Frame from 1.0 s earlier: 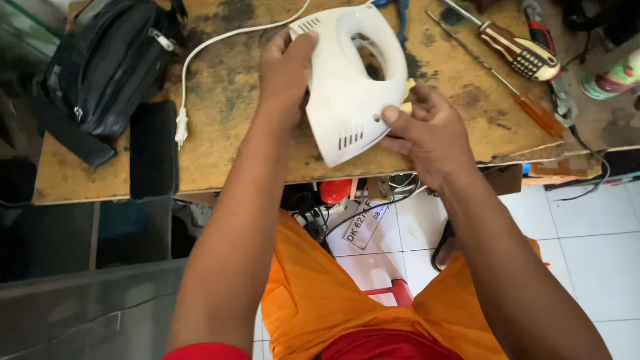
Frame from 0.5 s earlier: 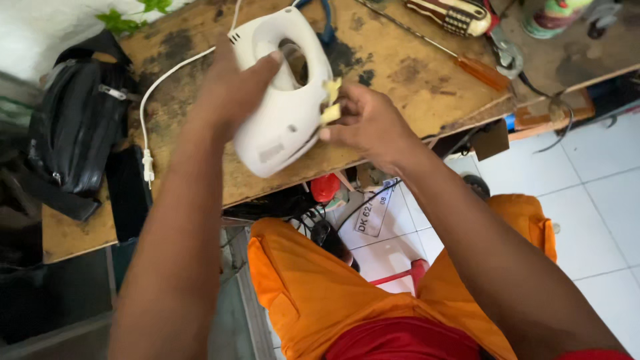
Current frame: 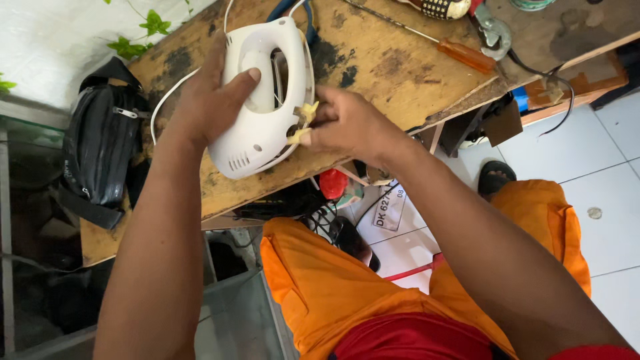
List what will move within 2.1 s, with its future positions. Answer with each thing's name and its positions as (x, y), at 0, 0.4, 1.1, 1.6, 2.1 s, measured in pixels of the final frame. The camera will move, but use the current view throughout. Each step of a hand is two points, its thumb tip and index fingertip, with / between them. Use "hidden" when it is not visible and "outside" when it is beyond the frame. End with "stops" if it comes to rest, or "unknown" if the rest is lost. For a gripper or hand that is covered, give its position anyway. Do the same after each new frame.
white electric hand mixer: (262, 100) (265, 100) (238, 88) (226, 89) (232, 87)
left hand: (252, 71)/(216, 33) (259, 82)/(227, 37) (215, 70)/(214, 35) (199, 73)/(219, 46) (212, 71)/(206, 42)
right hand: (301, 140)/(299, 93) (305, 137)/(301, 90) (278, 140)/(280, 60) (245, 154)/(250, 67) (248, 154)/(263, 57)

